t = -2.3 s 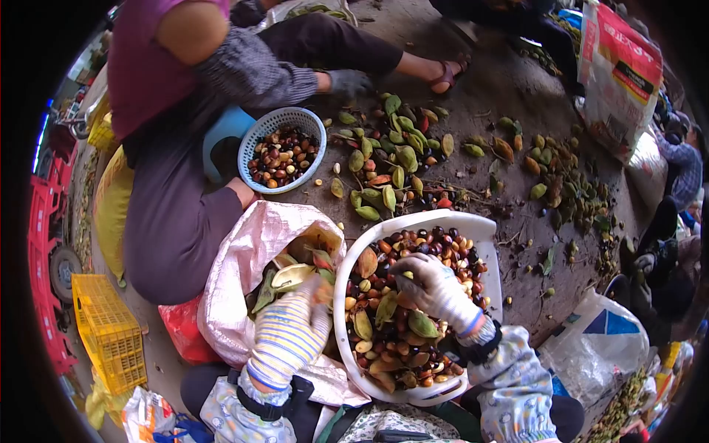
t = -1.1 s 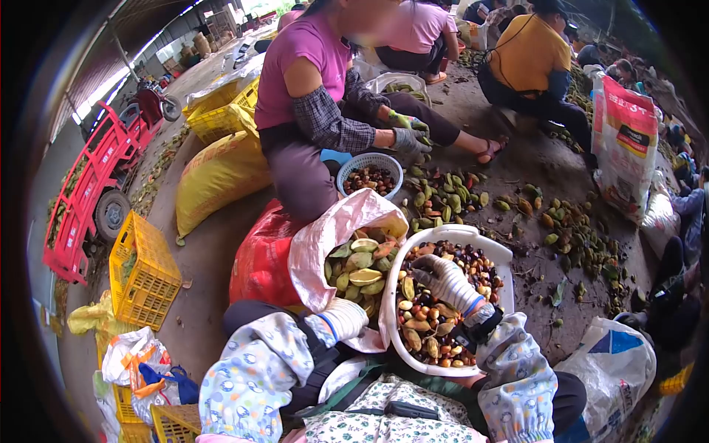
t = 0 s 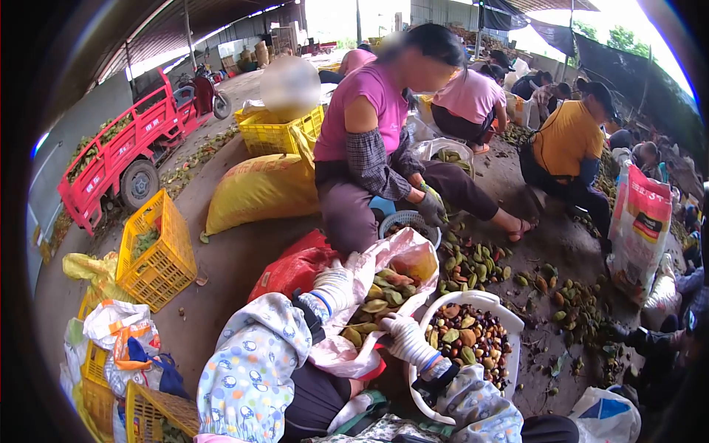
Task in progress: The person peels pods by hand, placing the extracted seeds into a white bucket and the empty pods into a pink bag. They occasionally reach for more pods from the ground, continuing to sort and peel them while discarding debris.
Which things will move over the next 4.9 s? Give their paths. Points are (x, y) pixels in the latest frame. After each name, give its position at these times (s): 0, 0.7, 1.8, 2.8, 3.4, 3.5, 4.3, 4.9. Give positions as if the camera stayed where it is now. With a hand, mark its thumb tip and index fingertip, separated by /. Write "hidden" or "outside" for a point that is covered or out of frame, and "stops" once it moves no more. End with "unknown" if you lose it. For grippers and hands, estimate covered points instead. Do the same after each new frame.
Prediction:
pink woven bag: (374, 299) (346, 309) (361, 303) stops
yellow-orange pod: hidden hidden (463, 344) (454, 323) (458, 335) (455, 333) (441, 318) hidden
left hand: (362, 293)/(352, 257) (282, 253)/(289, 247) (441, 353)/(445, 344) (448, 324)/(453, 319) (452, 342)/(460, 329) (449, 335)/(454, 330) (432, 310)/(434, 312) (388, 288)/(387, 284)
right hand: (377, 336)/(384, 331) (386, 384)/(382, 373) (461, 342)/(473, 332) (462, 322)/(457, 315) (438, 335)/(452, 321) (443, 332)/(450, 320) (447, 329)/(456, 304) (482, 340)/(485, 331)

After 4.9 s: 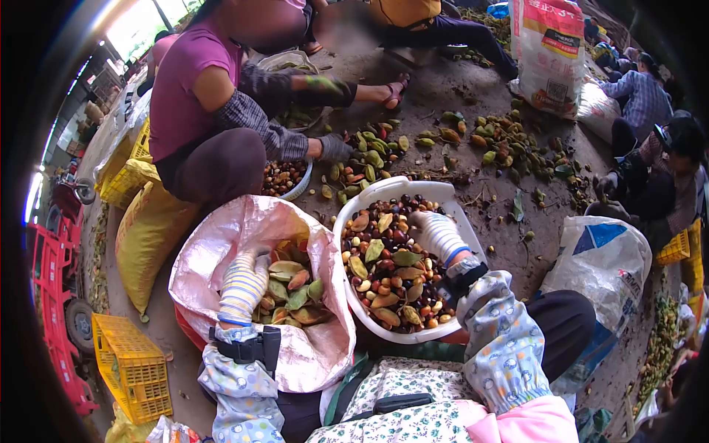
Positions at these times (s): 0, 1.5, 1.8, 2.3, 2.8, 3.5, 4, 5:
small orange-brown pod: hidden (342, 256) (351, 257) (360, 270) (360, 265) hidden hidden hidden
yellow-green pod: hidden hidden hidden hidden (380, 225) (382, 223) (351, 241) (347, 249)
left hand: (265, 257)/(264, 252) (345, 272)/(347, 252) (337, 281)/(342, 244) (353, 287)/(368, 260) (358, 282)/(358, 257) (314, 265)/(311, 246) (359, 273)/(333, 234) (337, 256)/(350, 250)
right hand: (412, 236)/(410, 224) (349, 255)/(342, 245) (346, 266)/(348, 248) (351, 276)/(354, 247) (363, 273)/(350, 258) (400, 230)/(379, 212) (352, 229)/(351, 230) (357, 251)/(356, 258)

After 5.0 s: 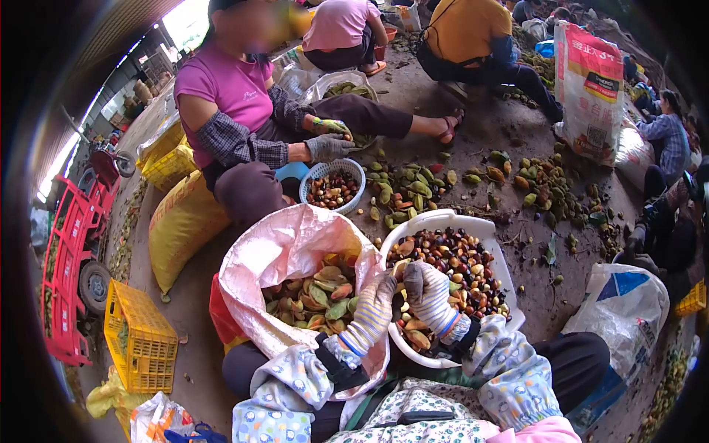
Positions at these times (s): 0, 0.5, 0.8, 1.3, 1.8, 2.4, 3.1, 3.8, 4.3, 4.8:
yellow-green pod: (399, 269) (388, 279) (393, 278) (393, 277) (396, 285) (352, 306) hidden hidden hidden hidden
light green pod: hidden hidden hidden hidden hidden (416, 271) (393, 267) (394, 275) (387, 281) hidden
left hand: (388, 275)/(399, 272) (384, 271)/(392, 280) (389, 288)/(389, 286) (397, 288)/(397, 277) (398, 297)/(394, 281) (355, 282)/(352, 264) (395, 284)/(393, 260) (382, 270)/(386, 275) (386, 287)/(381, 273) (362, 288)/(359, 271)
right hand: (407, 272)/(405, 279) (386, 286)/(400, 261) (394, 294)/(398, 270) (409, 270)/(402, 262) (391, 294)/(390, 273) (419, 275)/(410, 257) (399, 261)/(396, 262) (395, 286)/(394, 267) (400, 278)/(402, 266) (408, 258)/(401, 241)

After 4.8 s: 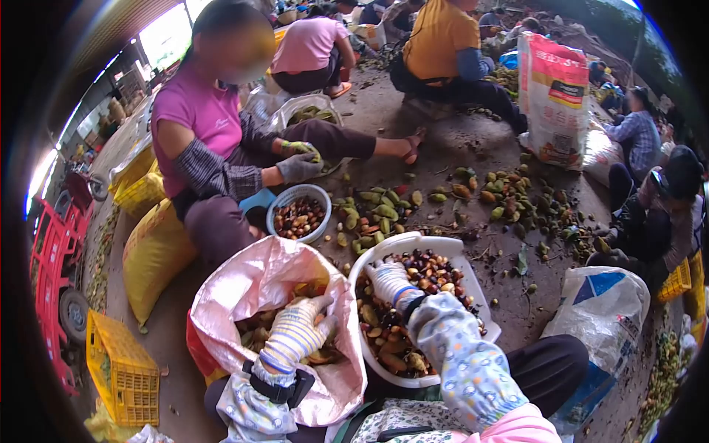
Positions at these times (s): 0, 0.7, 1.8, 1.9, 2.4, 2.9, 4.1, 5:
orange-brown pod: hidden (362, 293) (332, 296) (306, 310) hidden hidden hidden hidden
small olive-yellow pod: hidden hidden hidden (368, 315) (371, 297) (351, 299) (331, 296) hidden
left hand: (331, 319)/(328, 302) (369, 312)/(363, 283) (328, 314)/(322, 295) (306, 322)/(298, 297) (354, 307)/(352, 294) (343, 298)/(356, 295) (338, 309)/(327, 291) (359, 359)/(352, 347)
right hand: (377, 283)/(370, 267) (374, 294)/(358, 288) (363, 293)/(356, 287) (369, 310)/(378, 298) (374, 303)/(377, 302) (358, 307)/(359, 295) (371, 310)/(367, 298) (360, 308)/(346, 267)

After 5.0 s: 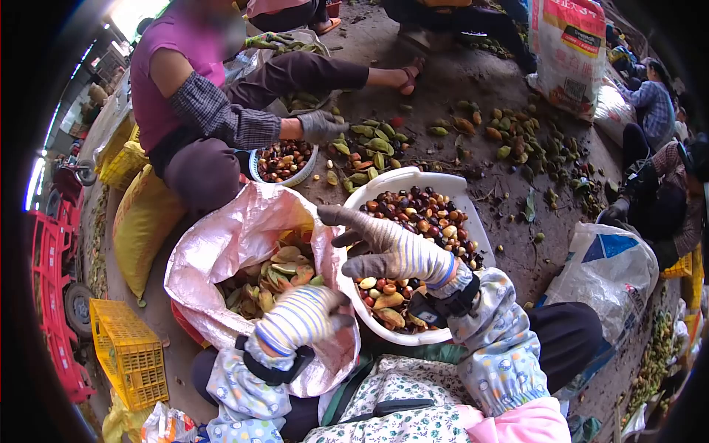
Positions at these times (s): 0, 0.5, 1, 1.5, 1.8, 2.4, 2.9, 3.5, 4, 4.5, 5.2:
plump green pod: hidden (409, 251) (356, 252) (366, 250) (349, 269) (339, 264) (353, 268) hidden hidden hidden hidden
yellow-brown pod: hidden hidden hidden hidden hidden hidden hidden hidden (365, 266) (356, 254) (356, 257)
left hand: (349, 321)/(342, 306) (366, 295)/(358, 257) (356, 274)/(345, 238) (363, 283)/(361, 263) (371, 294)/(375, 279) (330, 249)/(340, 261) (360, 278)/(346, 274) (326, 283)/(317, 257) (348, 277)/(347, 245) (358, 283)/(344, 237) (347, 266)/(350, 253)
right hand: (345, 264)/(327, 212) (408, 255)/(410, 237) (376, 230)/(368, 212) (347, 256)/(352, 246) (357, 264)/(349, 248) (344, 281)/(339, 241) (360, 265)/(355, 252) (383, 304)/(381, 294) (370, 260)/(366, 254) (344, 273)/(341, 253) (353, 279)/(356, 243)

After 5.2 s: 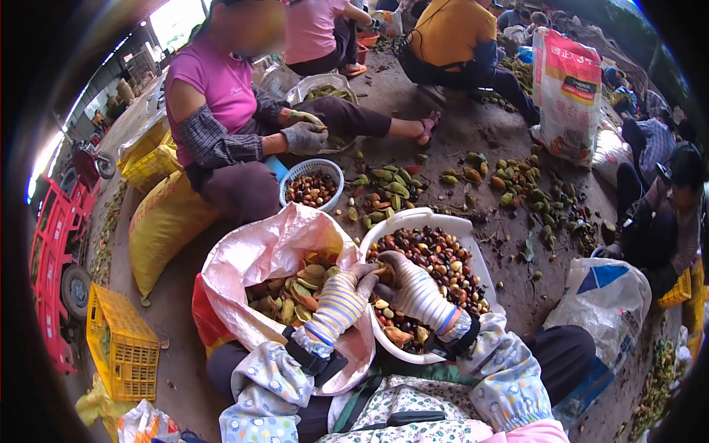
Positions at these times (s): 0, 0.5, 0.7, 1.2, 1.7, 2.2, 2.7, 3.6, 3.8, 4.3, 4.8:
yellow-brown pod: (380, 270) (349, 284) hidden hidden hidden hidden hidden hidden hidden hidden hidden
left hand: (371, 277)/(374, 268) (348, 283)/(348, 270) (299, 271)/(298, 261) (390, 309)/(391, 293) (398, 303)/(404, 284) (406, 292)/(412, 288) (387, 278)/(380, 281) unknown
right hand: (376, 287)/(381, 258) (396, 280)/(396, 268) (399, 330)/(400, 318) (406, 340)/(407, 332) (416, 299)/(411, 270) (412, 274)/(407, 274) (390, 306)/(390, 289) unknown

